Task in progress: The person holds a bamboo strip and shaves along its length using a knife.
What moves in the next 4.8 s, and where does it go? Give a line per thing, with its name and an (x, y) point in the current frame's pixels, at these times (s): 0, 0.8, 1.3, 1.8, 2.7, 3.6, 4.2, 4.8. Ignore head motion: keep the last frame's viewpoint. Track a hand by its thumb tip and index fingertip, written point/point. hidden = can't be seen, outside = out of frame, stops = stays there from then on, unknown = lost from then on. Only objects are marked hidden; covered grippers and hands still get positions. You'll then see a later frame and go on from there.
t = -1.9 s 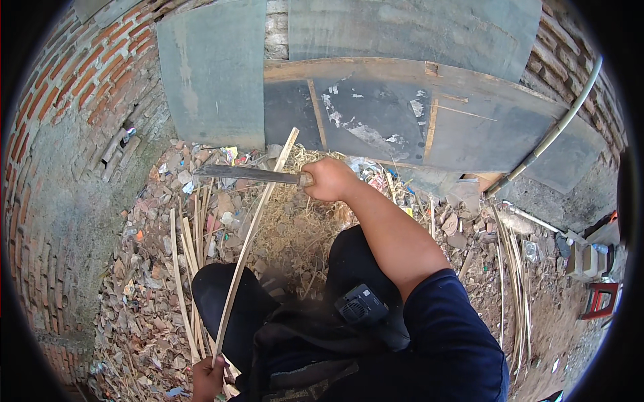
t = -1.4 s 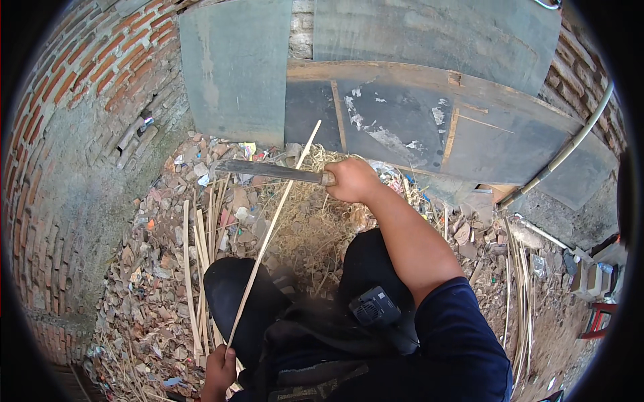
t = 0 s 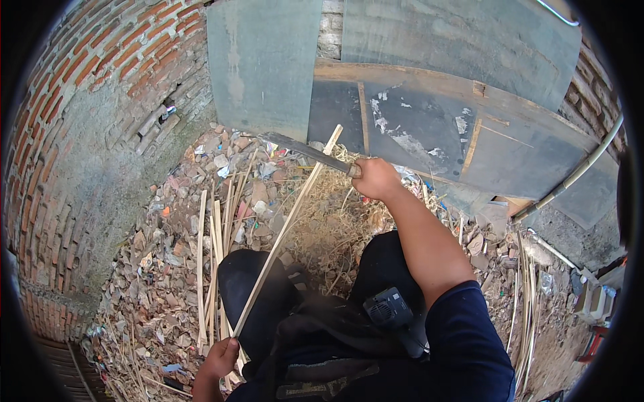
pale bamboo strip: (283, 234) (280, 226) (281, 221) (283, 222) (285, 228) (293, 236) (292, 227) (288, 221)
long knife with wooden handle: (314, 154) (355, 138) (356, 113) (274, 223) (278, 208) (326, 148) (324, 140) (314, 148)
right hand: (359, 181)/(358, 171) (379, 176)/(383, 169) (370, 160)/(377, 154) (338, 213)/(331, 200) (340, 212)/(334, 201) (363, 180)/(361, 170) (365, 176)/(364, 167) (358, 182)/(356, 173)

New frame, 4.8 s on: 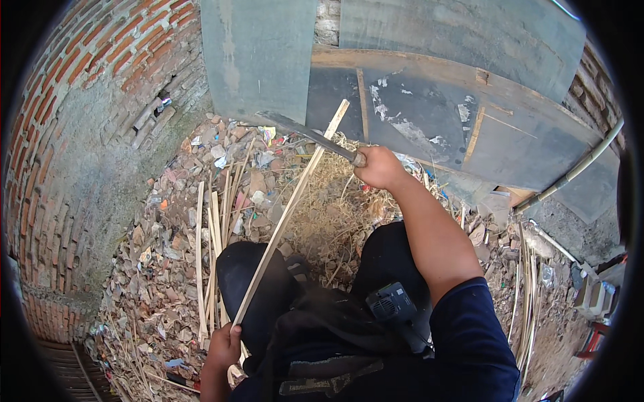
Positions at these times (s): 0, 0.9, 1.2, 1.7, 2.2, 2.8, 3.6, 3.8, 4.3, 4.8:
pale bamboo strip: (288, 212) (298, 212) (276, 187) (68, 92) (113, 51) (105, 122) (153, 196) (169, 239) (186, 249) (264, 203)
long knife with wooden handle: (314, 137) (364, 117) (367, 105) (331, 100) (295, 129) (287, 136) (278, 172) (273, 200) (275, 196) (266, 202)
left hand: (239, 326)/(237, 337) (240, 329)/(237, 338) (222, 314)/(220, 326) (134, 235)/(148, 239) (215, 182)/(233, 183) (278, 166)/(283, 164) (108, 251)/(75, 235) (106, 269)/(85, 242) (138, 288)/(133, 283) (231, 316)/(222, 325)
right hand: (359, 171)/(358, 163) (379, 164)/(385, 161) (375, 155)/(380, 149) (363, 143)/(373, 136) (325, 177)/(329, 159) (314, 190)/(314, 176) (322, 190)/(324, 170) (325, 201)/(319, 184) (338, 190)/(326, 176) (330, 204)/(328, 189)

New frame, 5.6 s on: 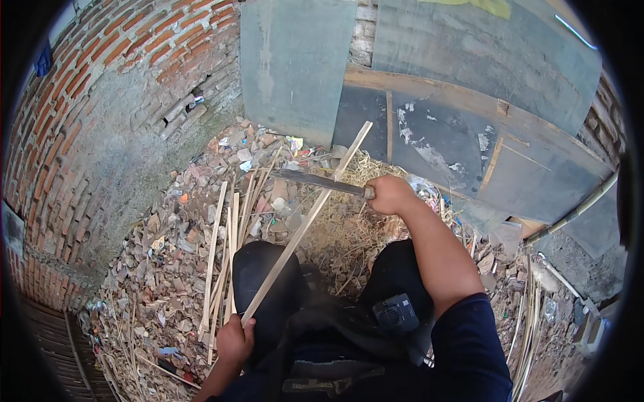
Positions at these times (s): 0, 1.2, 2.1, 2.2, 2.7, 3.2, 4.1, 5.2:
pale bamboo strip: (307, 223) (312, 221) (317, 222) (315, 221) (318, 221) (316, 216) (298, 232) (291, 239)
long knife with wooden handle: (323, 182) (305, 201) (340, 169) (334, 163) (345, 159) (336, 160) (303, 202) (339, 150)
left hand: (253, 321)/(241, 328) (253, 318)/(242, 324) (253, 314)/(244, 320) (253, 314)/(243, 320) (253, 316)/(243, 321) (252, 317)/(242, 322) (236, 332)/(230, 339) (226, 341)/(220, 348)
right hand: (371, 202)/(369, 192) (363, 213)/(360, 202) (378, 193)/(377, 185) (377, 197)/(377, 189) (381, 195)/(380, 187) (380, 187)/(384, 180) (362, 204)/(360, 198) (383, 184)/(385, 174)

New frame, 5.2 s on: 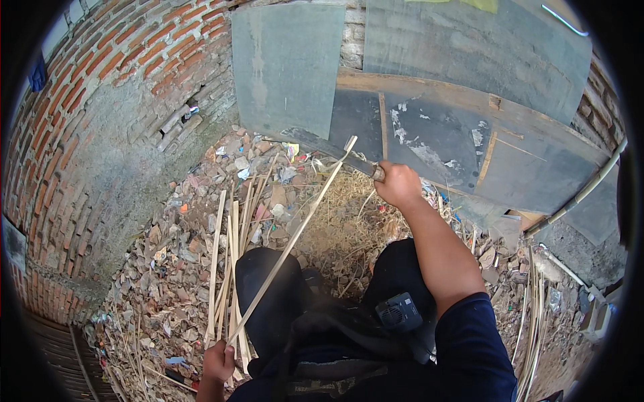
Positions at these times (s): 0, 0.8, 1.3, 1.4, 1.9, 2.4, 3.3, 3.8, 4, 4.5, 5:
pale bamboo strip: (292, 242) (294, 243) (287, 239) (300, 245) (300, 237) (291, 236) (302, 230) (308, 228) (310, 229) (313, 228) (316, 230)
long knife with wooden handle: (335, 152) (334, 158) (381, 126) (376, 129) (370, 123) (314, 179) (318, 181) (317, 176) (312, 186) (317, 180) (327, 178)
left hand: (232, 346)/(226, 354) (231, 346)/(226, 350) (232, 348)/(226, 351) (233, 347)/(226, 351) (238, 346)/(233, 351) (246, 346)/(242, 356) (255, 331)/(247, 338) (255, 330)/(247, 337) (256, 327)/(247, 334) stops
right hand: (381, 183)/(382, 173) (379, 184)/(379, 171) (395, 171)/(401, 166) (395, 173)/(402, 168) (389, 168)/(396, 161) (369, 194)/(367, 181) (369, 195)/(366, 186) (364, 203)/(361, 194) (366, 203)/(365, 195) (369, 201)/(368, 193) (375, 199)/(373, 189)

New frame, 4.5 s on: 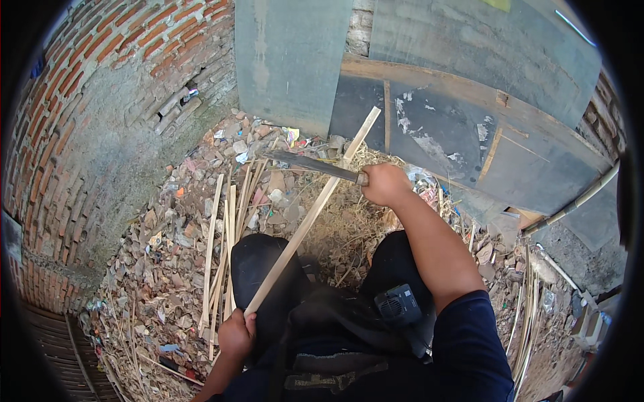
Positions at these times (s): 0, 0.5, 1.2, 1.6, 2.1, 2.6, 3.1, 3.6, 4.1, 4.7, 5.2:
pale bamboo strip: (312, 215) (315, 217) (317, 212) (315, 208) (317, 212) (306, 225) (317, 224) (293, 235) stops
long knife with wooden handle: (317, 166) (328, 164) (350, 134) (310, 184) (345, 142) (337, 150) (352, 140) (352, 151) (313, 185) (319, 177) (350, 131)
left hand: (254, 314)/(243, 320) (255, 312)/(243, 320) (254, 314)/(243, 320) (254, 314)/(243, 320) (251, 316)/(241, 322) (241, 329)/(233, 334) (251, 325)/(240, 327) (234, 335)/(221, 338) stops
right hand: (371, 189)/(370, 180) (377, 187)/(375, 177) (388, 172)/(389, 164) (370, 189)/(367, 178) (389, 174)/(388, 163) (384, 179)/(382, 170) (394, 173)/(393, 161) (396, 174)/(396, 166) (373, 189)/(369, 180) (377, 184)/(374, 175) (390, 170)/(390, 159)

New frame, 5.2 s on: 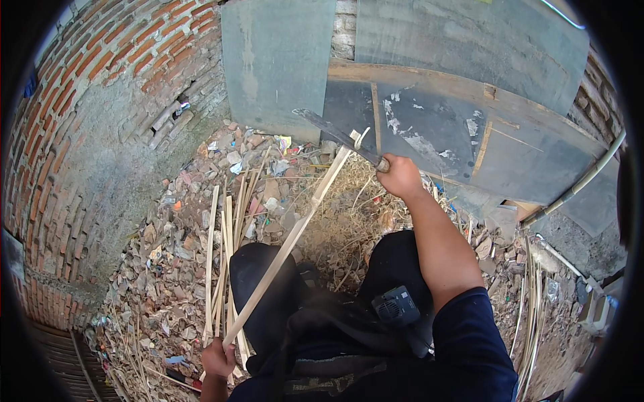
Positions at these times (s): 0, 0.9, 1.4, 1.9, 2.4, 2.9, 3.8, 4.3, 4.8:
pale bamboo strip: (291, 240) (289, 234) (285, 230) (279, 227) (289, 218) (296, 218) stops
long knife with wooden handle: (341, 137) (331, 152) (349, 125) (378, 116) (303, 183) (325, 154) (304, 184) (297, 198) (294, 201)
left hand: (234, 345)/(223, 346) (230, 341)/(226, 340) (227, 341)/(225, 340) (227, 342)/(224, 339) (247, 328)/(237, 331) (251, 326)/(238, 329) (244, 326)/(242, 332) (246, 330)/(248, 342) (249, 330)/(244, 336)
right hand: (383, 173)/(383, 162) (376, 176)/(376, 163) (382, 168)/(384, 155) (389, 166)/(393, 157) (360, 192)/(357, 179) (367, 185)/(367, 175) (360, 196)/(359, 187) (357, 202)/(353, 191) (355, 200)/(351, 189)

